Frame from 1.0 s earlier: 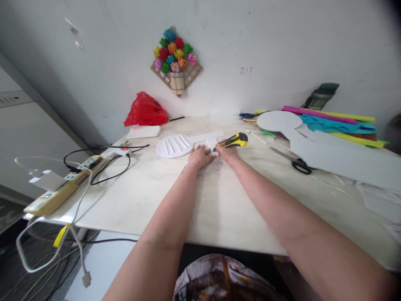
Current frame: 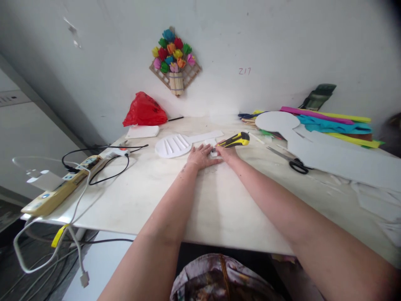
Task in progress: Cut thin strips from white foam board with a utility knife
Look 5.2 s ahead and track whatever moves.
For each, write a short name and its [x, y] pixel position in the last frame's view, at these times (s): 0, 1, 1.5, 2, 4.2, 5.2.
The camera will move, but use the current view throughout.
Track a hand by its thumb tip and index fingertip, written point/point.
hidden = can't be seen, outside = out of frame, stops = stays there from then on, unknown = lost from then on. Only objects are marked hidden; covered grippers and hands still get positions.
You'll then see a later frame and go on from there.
yellow and black utility knife: [234, 140] [234, 143] [235, 143] [236, 144] [235, 149] [226, 155]
right hand: [217, 148]/[216, 148] [217, 150]/[217, 148] [218, 151]/[218, 149] [219, 152]/[219, 149] [227, 146]/[227, 141] [235, 146]/[233, 147]

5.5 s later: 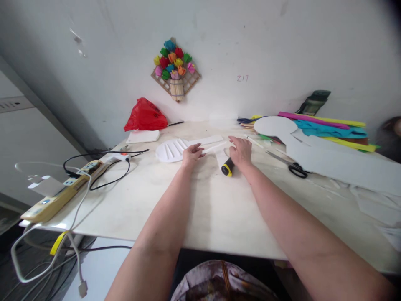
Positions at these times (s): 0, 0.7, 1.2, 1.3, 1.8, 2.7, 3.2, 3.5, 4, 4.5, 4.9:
yellow and black utility knife: [230, 165] [230, 165] [230, 165] [230, 165] [230, 165] [245, 165] [259, 173] [262, 173] stops
white foam board scrap: [221, 157] [221, 157] hidden hidden hidden [243, 161] [256, 166] stops
thin white foam strip: [215, 146] [211, 149] [207, 152] [206, 151] [207, 150] [213, 150] [232, 156] [213, 144] [202, 151] [199, 154] [200, 154]
lute-shaped white foam cutout with ribs: [183, 148] [183, 148] [183, 148] [183, 148] [183, 148] [183, 148] [184, 151] [183, 156] stops
left hand: [205, 150]/[202, 145] [204, 143]/[198, 143] [203, 143]/[202, 150] [204, 143]/[204, 152] [204, 155]/[203, 150] [201, 151]/[196, 145] [203, 156]/[198, 150] [201, 161]/[199, 156] [194, 160]/[196, 158] [189, 157]/[191, 156] [191, 158]/[196, 155]
right hand: [232, 147]/[228, 138] [217, 151]/[215, 151] [210, 154]/[210, 154] [210, 154]/[210, 155] [215, 156]/[216, 156] [221, 156]/[220, 155] [238, 163]/[238, 164] [217, 155]/[217, 154] [206, 159]/[206, 158] stops

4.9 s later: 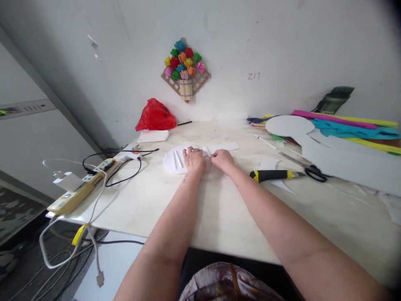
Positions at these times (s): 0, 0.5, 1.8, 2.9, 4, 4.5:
left hand: [201, 158]/[205, 156] [185, 151]/[189, 144] [208, 158]/[211, 154] [207, 158]/[209, 153] stops
right hand: [212, 159]/[211, 159] [220, 152]/[218, 152] [221, 155]/[218, 152] [213, 157]/[212, 159] [211, 156]/[210, 158] [208, 154]/[210, 157]

